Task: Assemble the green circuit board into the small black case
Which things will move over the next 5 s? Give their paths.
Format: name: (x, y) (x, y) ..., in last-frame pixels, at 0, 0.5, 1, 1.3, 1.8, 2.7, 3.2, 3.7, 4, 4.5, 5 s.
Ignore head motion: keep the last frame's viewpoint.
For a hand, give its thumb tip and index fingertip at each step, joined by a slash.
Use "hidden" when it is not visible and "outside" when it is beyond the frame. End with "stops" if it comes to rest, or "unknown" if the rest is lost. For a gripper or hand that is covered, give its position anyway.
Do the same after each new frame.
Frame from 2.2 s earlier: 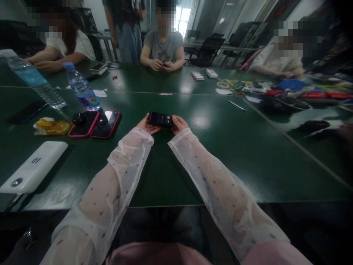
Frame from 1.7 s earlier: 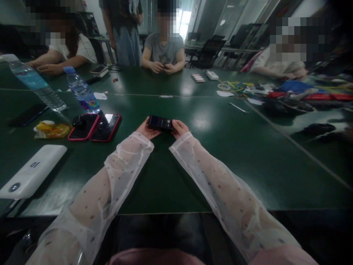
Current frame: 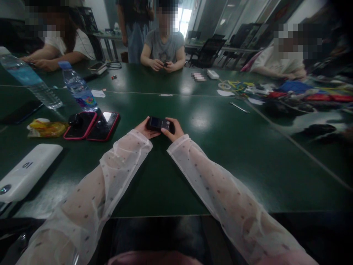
small black case: (161, 125) (161, 124) (182, 109) (190, 113) (184, 119) (184, 118) (182, 114) (164, 123) (161, 126) stops
right hand: (162, 130)/(165, 120) (163, 131)/(166, 120) (181, 116)/(188, 111) (187, 118)/(196, 113) (182, 123)/(190, 116) (182, 123)/(190, 115) (180, 120)/(188, 113) (163, 132)/(167, 120) (162, 135)/(167, 118) stops

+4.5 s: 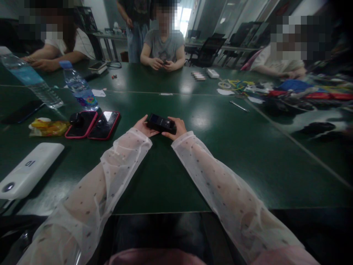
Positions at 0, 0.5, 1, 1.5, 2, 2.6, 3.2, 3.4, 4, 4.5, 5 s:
small black case: (162, 124) (162, 125) (162, 124) (162, 124) (161, 124) (161, 125) (161, 124) (161, 124) (182, 109) (181, 117) (180, 117)
right hand: (162, 134)/(167, 118) (162, 134)/(166, 119) (162, 133)/(165, 121) (163, 133)/(166, 121) (163, 133)/(165, 121) (163, 133)/(165, 121) (163, 132)/(166, 121) (163, 132)/(166, 121) (180, 117)/(188, 109) (180, 123)/(186, 115) (180, 123)/(186, 114)

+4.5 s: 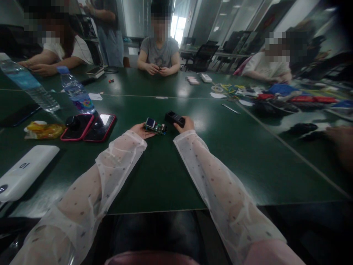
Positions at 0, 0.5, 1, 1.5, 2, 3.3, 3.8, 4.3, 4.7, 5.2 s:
small black case: (175, 119) (175, 119) (175, 120) (175, 119) (166, 116) (177, 117) stops
green circuit board with small screen: (156, 126) (155, 126) (154, 126) (153, 125) (154, 126) (153, 143) (155, 135) (154, 134) (154, 132) (157, 128)
left hand: (147, 123)/(153, 123) (146, 123)/(152, 123) (146, 123)/(153, 123) (143, 119)/(151, 121) (141, 118)/(150, 122) (146, 148)/(156, 133) (152, 125)/(153, 125) (147, 118)/(151, 125) (146, 125)/(150, 124) (148, 125)/(151, 126)
right hand: (174, 125)/(180, 118) (175, 125)/(180, 116) (175, 125)/(180, 116) (175, 125)/(181, 117) (166, 122)/(173, 113) (177, 120)/(183, 115) unknown

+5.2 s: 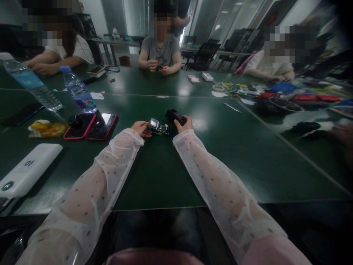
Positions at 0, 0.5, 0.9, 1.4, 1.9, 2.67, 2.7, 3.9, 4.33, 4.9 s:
small black case: (176, 117) (169, 115) (161, 122) (158, 125) stops
left hand: (149, 124)/(152, 125) (146, 122)/(150, 122) (146, 121)/(150, 121) (147, 116)/(148, 121) (150, 121)/(148, 120) (151, 123)/(152, 118) (151, 123)/(152, 119) (149, 116)/(151, 120) stops
right hand: (175, 121)/(183, 116) (169, 119)/(176, 113) (161, 128)/(167, 118) (159, 133)/(163, 121) (157, 135)/(162, 123) (166, 121)/(166, 119) (166, 121)/(166, 120) (165, 121)/(166, 122) stops

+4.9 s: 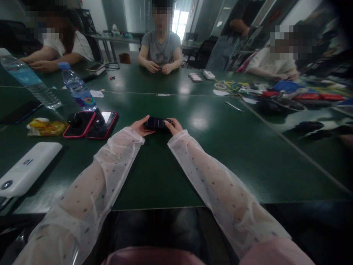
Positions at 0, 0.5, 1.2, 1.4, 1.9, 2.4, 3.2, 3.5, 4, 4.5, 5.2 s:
small black case: (158, 124) (158, 125) (159, 123) (159, 123) (173, 113) (177, 118) (177, 117) (178, 111) (165, 119) (164, 120) (160, 123)
left hand: (150, 115)/(151, 118) (150, 115)/(152, 118) (147, 114)/(151, 118) (147, 114)/(151, 118) (148, 115)/(152, 118) (153, 118)/(152, 118) (156, 135)/(155, 125) (155, 132)/(155, 124) (153, 130)/(154, 121) (152, 132)/(149, 113) (150, 131)/(146, 111)
right hand: (164, 121)/(166, 121) (157, 136)/(163, 118) (160, 132)/(164, 119) (160, 131)/(165, 118) (172, 118)/(180, 112) (176, 123)/(184, 115) (176, 123)/(182, 115) (177, 117)/(184, 110) (166, 124)/(170, 114) (165, 125)/(169, 114) (168, 122)/(170, 114)

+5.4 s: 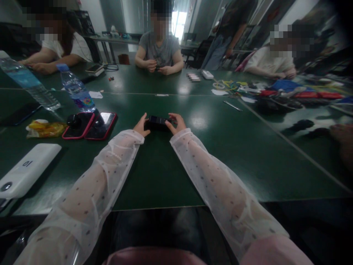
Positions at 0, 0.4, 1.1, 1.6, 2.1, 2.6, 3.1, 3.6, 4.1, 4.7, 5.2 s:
small black case: (158, 124) (159, 124) (158, 126) (158, 126) (157, 125) (157, 126) (157, 124) (158, 125) (159, 124) (177, 115) (175, 118)
left hand: (150, 131)/(146, 113) (153, 131)/(149, 114) (153, 122)/(152, 118) (153, 122)/(152, 118) (156, 130)/(152, 118) (157, 133)/(153, 121) (157, 132)/(152, 118) (156, 130)/(151, 117) (155, 131)/(149, 113) (154, 133)/(150, 115) (152, 133)/(150, 116)
right hand: (166, 123)/(168, 115) (162, 130)/(165, 118) (160, 132)/(163, 121) (165, 122)/(165, 119) (166, 122)/(168, 120) (165, 121)/(166, 121) (166, 120)/(165, 122) (160, 131)/(162, 119) (161, 130)/(163, 119) (176, 121)/(183, 112) (175, 123)/(180, 115)

